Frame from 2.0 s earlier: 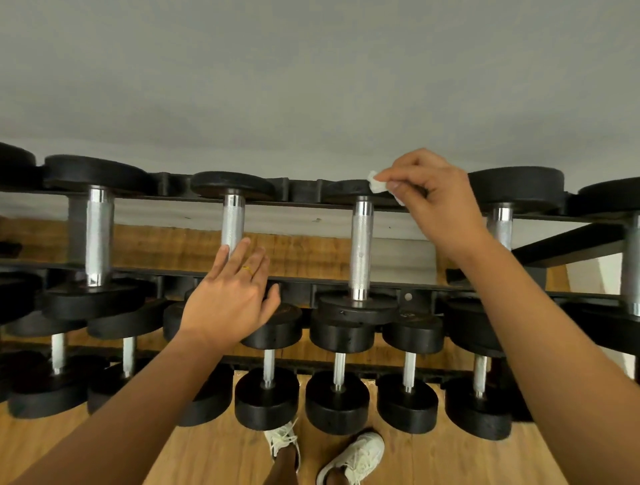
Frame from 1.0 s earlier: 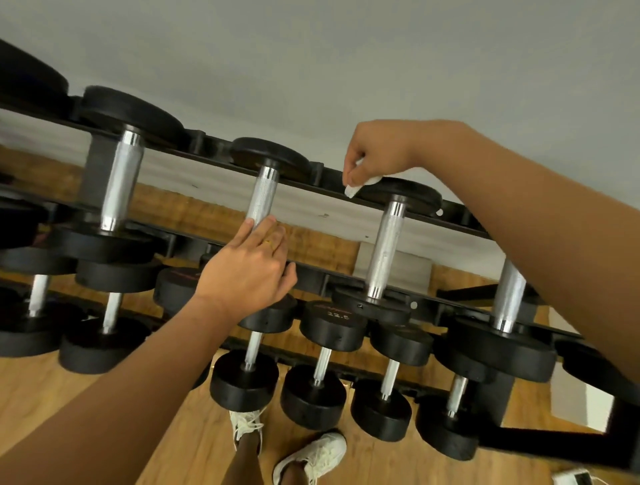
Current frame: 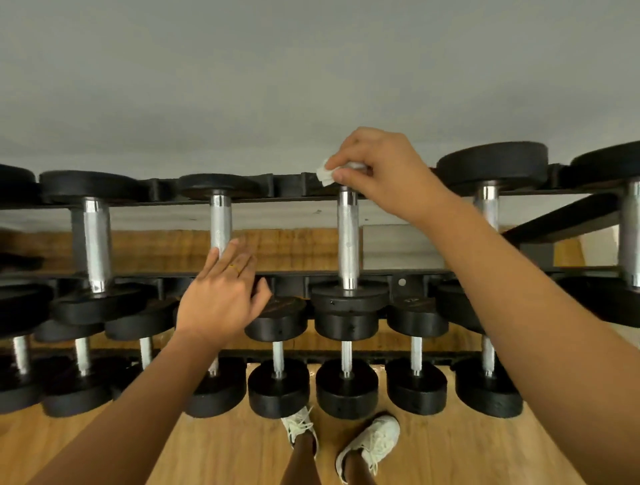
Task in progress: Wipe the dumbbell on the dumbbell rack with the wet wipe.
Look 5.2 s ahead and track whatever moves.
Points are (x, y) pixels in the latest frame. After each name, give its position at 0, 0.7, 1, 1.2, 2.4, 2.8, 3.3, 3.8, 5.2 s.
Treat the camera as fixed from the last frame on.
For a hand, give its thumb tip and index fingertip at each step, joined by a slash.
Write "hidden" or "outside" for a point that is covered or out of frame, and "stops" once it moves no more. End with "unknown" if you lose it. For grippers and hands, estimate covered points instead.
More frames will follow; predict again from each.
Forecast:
white wet wipe: (327, 175) (372, 215) (364, 210) (364, 211) (364, 208) (362, 215) (361, 215) (360, 250) (358, 207)
left hand: (260, 279)/(246, 263) (265, 277)/(250, 252) (263, 276)/(249, 252) (262, 277)/(249, 253) (261, 278)/(247, 257) (260, 277)/(247, 259) (259, 278)/(246, 260) (258, 277)/(247, 259) (254, 272)/(241, 242)
right hand: (341, 174)/(333, 166) (374, 211)/(374, 202) (364, 200)/(365, 194) (362, 205)/(361, 195) (363, 207)/(363, 198) (361, 210)/(357, 203) (360, 216)/(356, 207) (359, 253)/(353, 241) (362, 206)/(362, 193)

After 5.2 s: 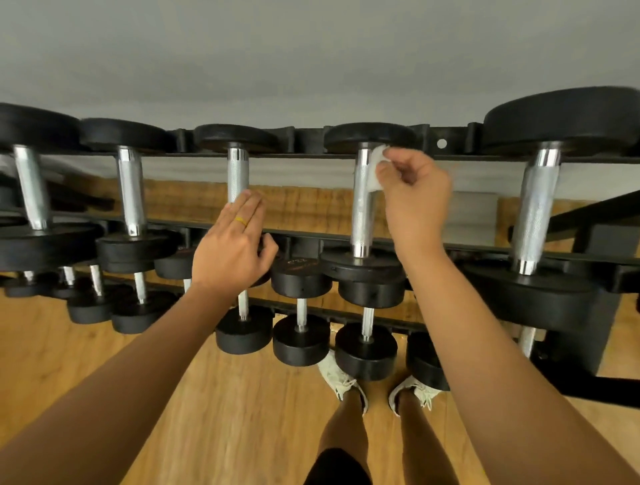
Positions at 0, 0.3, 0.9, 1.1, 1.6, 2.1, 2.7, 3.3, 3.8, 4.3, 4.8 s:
white wet wipe: (376, 168) (395, 170) (380, 188) (382, 166) (376, 194) (369, 235) (375, 168) (363, 195) (353, 237) (351, 216) (357, 196)
left hand: (265, 231)/(255, 199) (269, 230)/(247, 187) (281, 235)/(251, 185) (278, 235)/(247, 183) (278, 237)/(246, 185) (277, 235)/(246, 185) (278, 236)/(248, 186) (278, 236)/(249, 186) (278, 236)/(248, 187) (276, 237)/(249, 190) (274, 236)/(253, 192)
right hand: (380, 167)/(381, 152) (399, 170)/(403, 154) (380, 188)/(384, 170) (382, 168)/(385, 154) (381, 203)/(382, 186) (373, 235)/(375, 218) (382, 168)/(384, 153) (372, 198)/(370, 192) (364, 241)/(360, 237) (364, 213)/(362, 208) (368, 198)/(370, 190)

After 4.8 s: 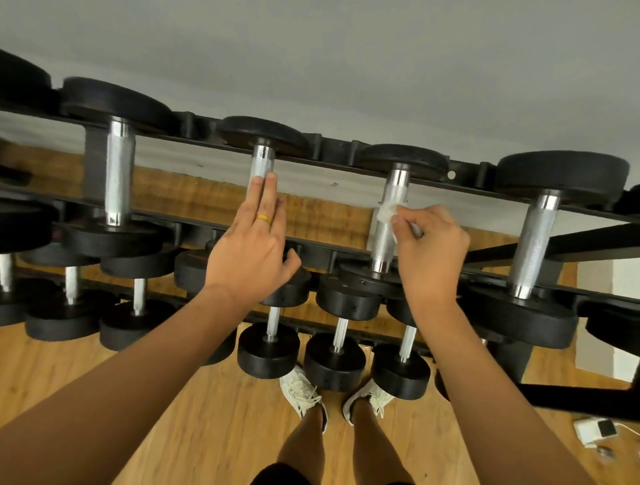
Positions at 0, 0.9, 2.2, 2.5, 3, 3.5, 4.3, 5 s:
white wet wipe: (387, 214) (374, 249) hidden hidden hidden hidden hidden hidden
left hand: (293, 244)/(274, 196) (290, 240)/(265, 186) (287, 235)/(263, 188) stops
right hand: (399, 218)/(401, 210) (388, 253)/(384, 250) (433, 197)/(386, 200) (449, 215)/(383, 224) (447, 250)/(382, 250) (430, 195)/(380, 197) (442, 202)/(381, 208) (422, 196)/(374, 201)

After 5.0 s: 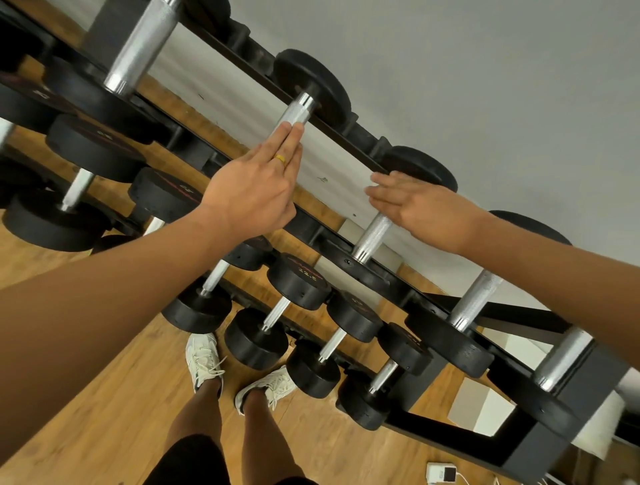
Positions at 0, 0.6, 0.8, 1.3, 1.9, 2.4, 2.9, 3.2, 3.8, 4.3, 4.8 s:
white wet wipe: hidden hidden hidden hidden (369, 216) (395, 270) (391, 278) (390, 287) (393, 285) (390, 284) (395, 283)
left hand: (298, 184)/(294, 132) (297, 182)/(297, 131) (294, 184)/(295, 133) (292, 186)/(296, 137) (297, 192)/(298, 145) (296, 200)/(296, 154) (268, 226)/(294, 205) (262, 228)/(280, 216) (265, 225)/(279, 214) (266, 221)/(278, 214) (265, 219)/(278, 214)
right hand: (421, 211)/(380, 197) (401, 254)/(356, 238) (419, 228)/(367, 212) (427, 220)/(380, 193) (392, 233)/(375, 209) (396, 286)/(403, 264) (391, 298)/(399, 275) (387, 294)/(392, 283) (396, 295)/(404, 282) stops

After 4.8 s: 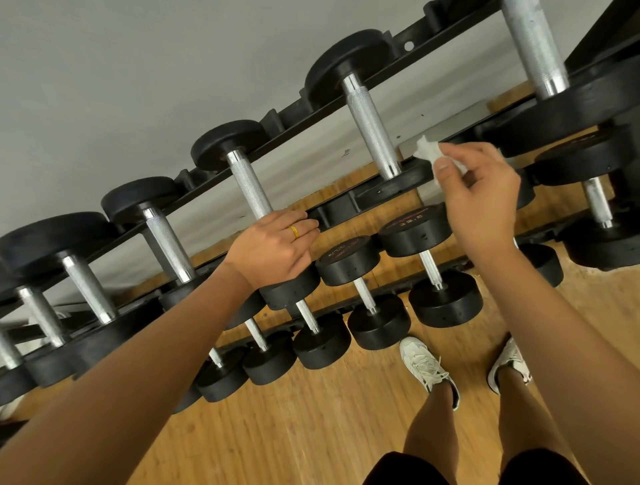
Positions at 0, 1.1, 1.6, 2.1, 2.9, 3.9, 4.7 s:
white wet wipe: (431, 154) (374, 192) (362, 196) (357, 196) (365, 203) (531, 69) outside
left hand: (309, 240)/(314, 226) (316, 239)/(312, 225) (311, 236)/(308, 220) (318, 230)/(313, 220) (322, 230)/(314, 223) (424, 110)/(379, 87) (452, 118)/(388, 89)
right hand: (438, 163)/(436, 146) (388, 197)/(371, 177) (365, 197)/(354, 197) (351, 195)/(347, 204) (373, 201)/(361, 201) (546, 63)/(524, 41) outside

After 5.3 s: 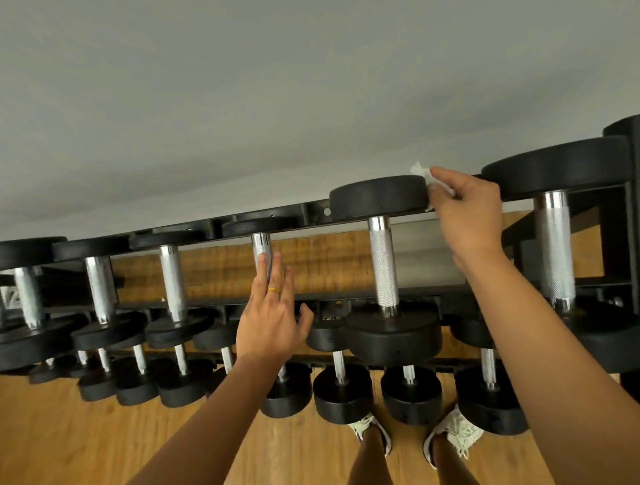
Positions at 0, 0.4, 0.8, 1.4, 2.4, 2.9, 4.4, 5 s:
white wet wipe: (428, 178) (435, 205) (431, 192) (419, 169) (366, 185) (325, 208) (342, 210) (376, 203)
left hand: (305, 301)/(283, 268) (304, 301)/(279, 265) (300, 299)/(274, 264) (299, 297)/(266, 258) stops
right hand: (432, 185)/(434, 165) (436, 199)/(440, 180) (433, 194)/(435, 176) (428, 174)/(429, 157) (378, 189)/(363, 185) (327, 201)/(318, 204) (359, 210)/(347, 205) (395, 209)/(382, 196)

